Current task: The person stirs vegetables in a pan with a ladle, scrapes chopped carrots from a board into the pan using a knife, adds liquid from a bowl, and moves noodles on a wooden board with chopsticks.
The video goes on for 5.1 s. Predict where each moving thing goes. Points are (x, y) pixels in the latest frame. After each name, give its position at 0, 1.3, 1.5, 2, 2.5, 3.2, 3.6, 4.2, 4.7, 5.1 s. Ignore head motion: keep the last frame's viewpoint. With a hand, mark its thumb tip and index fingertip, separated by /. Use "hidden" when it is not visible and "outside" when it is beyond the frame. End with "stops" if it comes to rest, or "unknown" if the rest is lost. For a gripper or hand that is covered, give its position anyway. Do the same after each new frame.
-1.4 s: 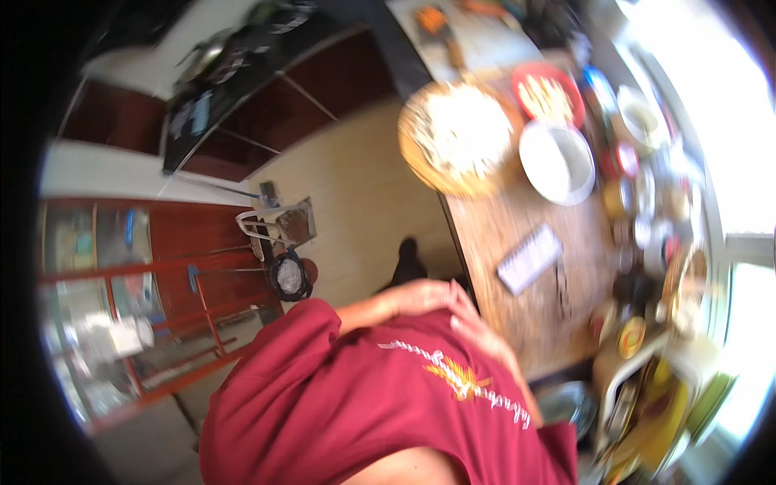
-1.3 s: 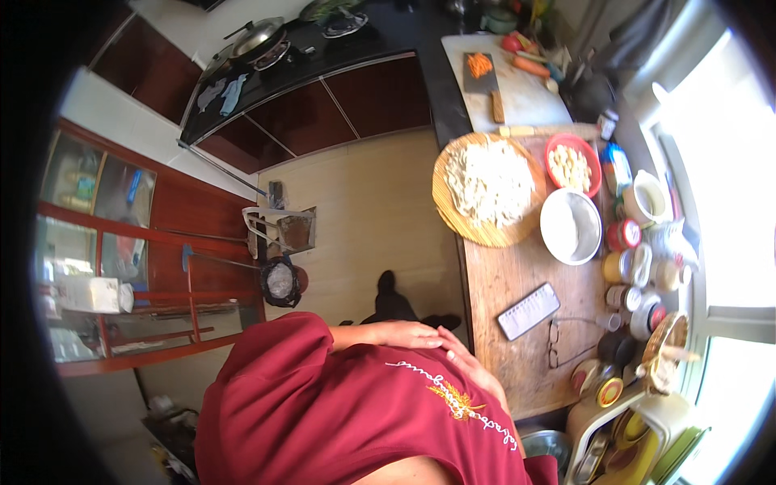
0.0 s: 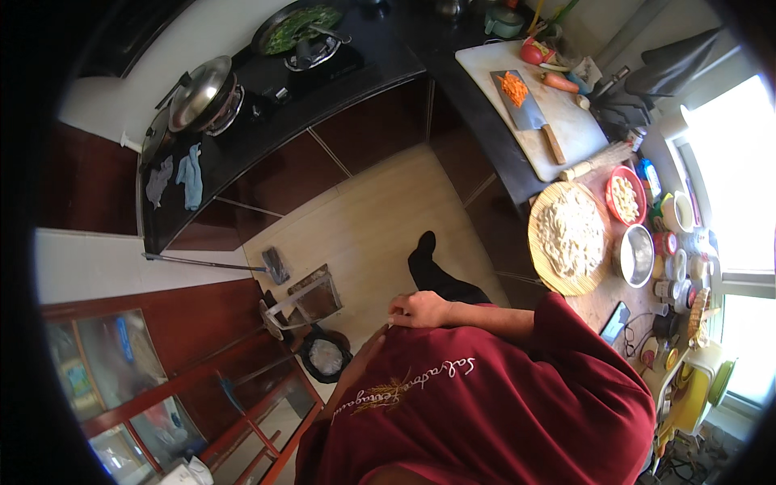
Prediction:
steel ladle: (332, 34) (332, 34) (327, 38) (333, 17) (343, 19) (331, 25) (343, 14) (336, 37) (325, 18) (323, 39)
left hand: (378, 346)/(386, 334) (294, 79)/(309, 85) (306, 73)/(321, 82) (308, 69)/(326, 77) (318, 72)/(326, 82) (323, 77)/(330, 88) (322, 78)/(332, 90) (321, 80)/(333, 88) (326, 84)/(335, 96) (322, 83)/(330, 98)
right hand: (395, 320)/(398, 314) (357, 51)/(363, 34) (345, 51)/(349, 32) (348, 19)/(354, 10) (356, 17)/(360, 21) (343, 16)/(346, 21) (359, 13)/(363, 11) (345, 22)/(346, 30) (337, 19)/(336, 11) (339, 37)/(337, 26)

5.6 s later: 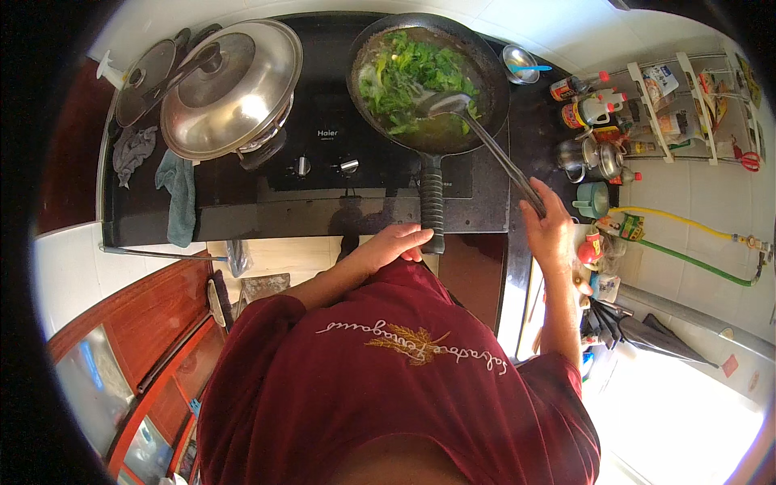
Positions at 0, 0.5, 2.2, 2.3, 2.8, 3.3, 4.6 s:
steel ladle: (481, 133) (454, 107) (492, 104) (498, 92) (474, 130) (475, 122) (469, 117)
right hand: (528, 202)/(537, 180) (493, 178)/(502, 159) (515, 162)/(505, 157) (515, 159)/(515, 148) (501, 164)/(489, 161) (515, 165)/(501, 161) (506, 186)/(508, 167)

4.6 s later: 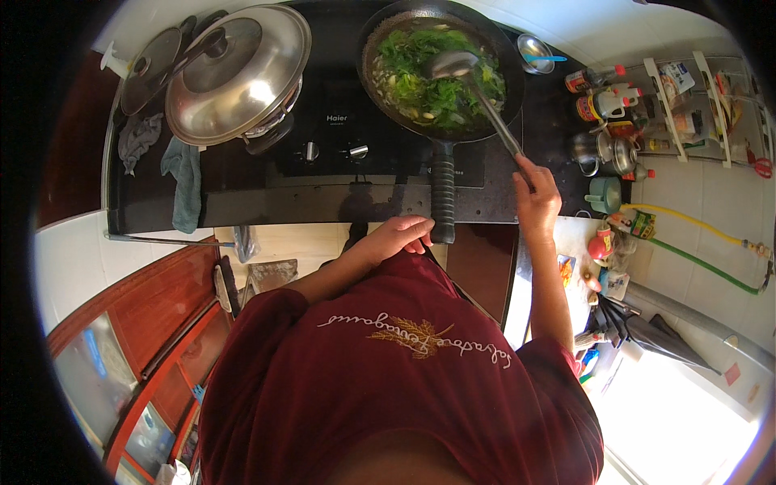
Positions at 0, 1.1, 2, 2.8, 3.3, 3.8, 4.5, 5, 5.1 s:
steel ladle: (484, 103) (541, 89) (496, 106) (505, 96) (490, 104) (511, 93) (501, 92) (484, 112) (486, 117)
left hand: (427, 223)/(430, 239) (404, 227)/(411, 229) (364, 236)/(372, 234) (366, 238)/(374, 238) (389, 249)/(394, 249) (413, 269)/(417, 267) (406, 264)/(409, 262) (412, 268)/(416, 265) (416, 269)/(420, 266)
right hand: (520, 175)/(523, 156) (545, 184)/(547, 168) (509, 189)/(521, 178) (508, 195)/(507, 184) (508, 190)/(500, 180) (530, 193)/(517, 183) (514, 182)/(500, 175) (514, 197)/(493, 193) (516, 201)/(496, 198)

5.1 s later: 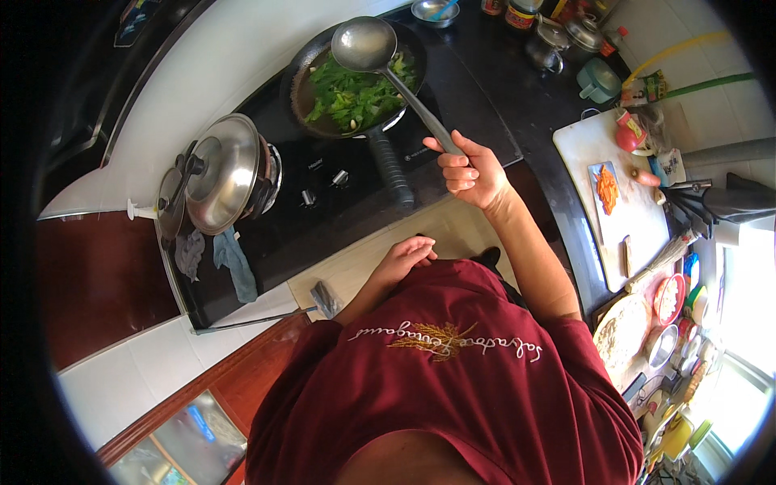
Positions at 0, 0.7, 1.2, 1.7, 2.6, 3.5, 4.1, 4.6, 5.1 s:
steel ladle: (401, 87) (519, 90) (613, 177) (599, 176) stops
red tomato: (628, 137) (628, 137) (628, 137) (628, 137) (628, 137) (621, 141) (644, 174) (647, 234) (644, 262)
left hand: (427, 247)/(435, 243) (468, 250)/(472, 248) (534, 253)/(531, 251) (543, 258)/(541, 257) (558, 257)/(555, 257) (615, 152)/(629, 136) (647, 159)/(644, 170) (652, 224)/(646, 228) (652, 255)/(645, 254)
right hand: (457, 132)/(430, 141) (544, 165)/(542, 158) (591, 218)/(599, 214) (565, 230)/(585, 216) (574, 243)/(578, 245) (580, 268)/(575, 284) (596, 255)/(585, 265) (635, 259)/(635, 257) (642, 272)/(641, 262)

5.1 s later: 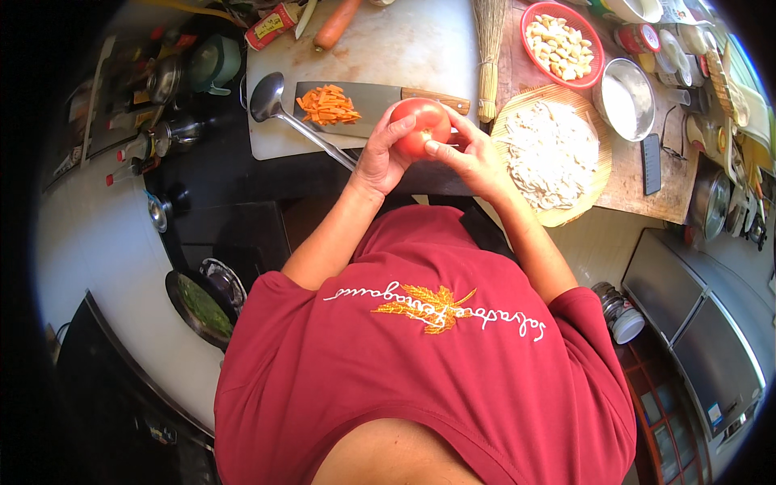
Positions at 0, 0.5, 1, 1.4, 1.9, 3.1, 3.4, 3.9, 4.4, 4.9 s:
red tomato: (420, 126) (424, 119) (431, 119) (434, 129) (424, 135) (437, 134) (428, 131) (443, 31) (449, 17) (445, 12)
left hand: (408, 115)/(420, 103) (410, 106)/(422, 98) (396, 97)/(430, 99) (410, 107)/(436, 108) (414, 123)/(414, 107) (438, 159)/(412, 114) (434, 131)/(422, 101) (384, 103)/(393, 95) (389, 154)/(397, 151) (375, 127)/(417, 130)
right hand: (429, 146)/(436, 109) (432, 135)/(439, 106) (433, 146)/(451, 95) (447, 140)/(444, 101) (443, 151)/(444, 115) (472, 108)/(425, 118) (454, 104)/(420, 115) (452, 7)/(443, 22) outside (372, 172)/(375, 157)

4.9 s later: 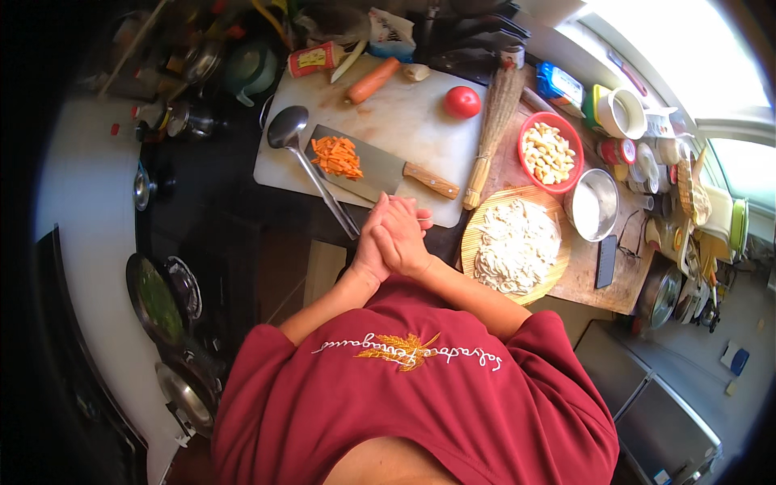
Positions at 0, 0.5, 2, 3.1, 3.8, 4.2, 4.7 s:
left hand: (379, 193)/(412, 205) (382, 229)/(394, 236) (298, 369)/(290, 333) (323, 366)/(315, 331) (335, 368)/(341, 358) (333, 367)/(339, 358) (321, 371)/(328, 362)
right hand: (366, 232)/(371, 219) (356, 234)/(372, 251) (285, 352)/(280, 318) (301, 334)/(299, 309) outside outside outside

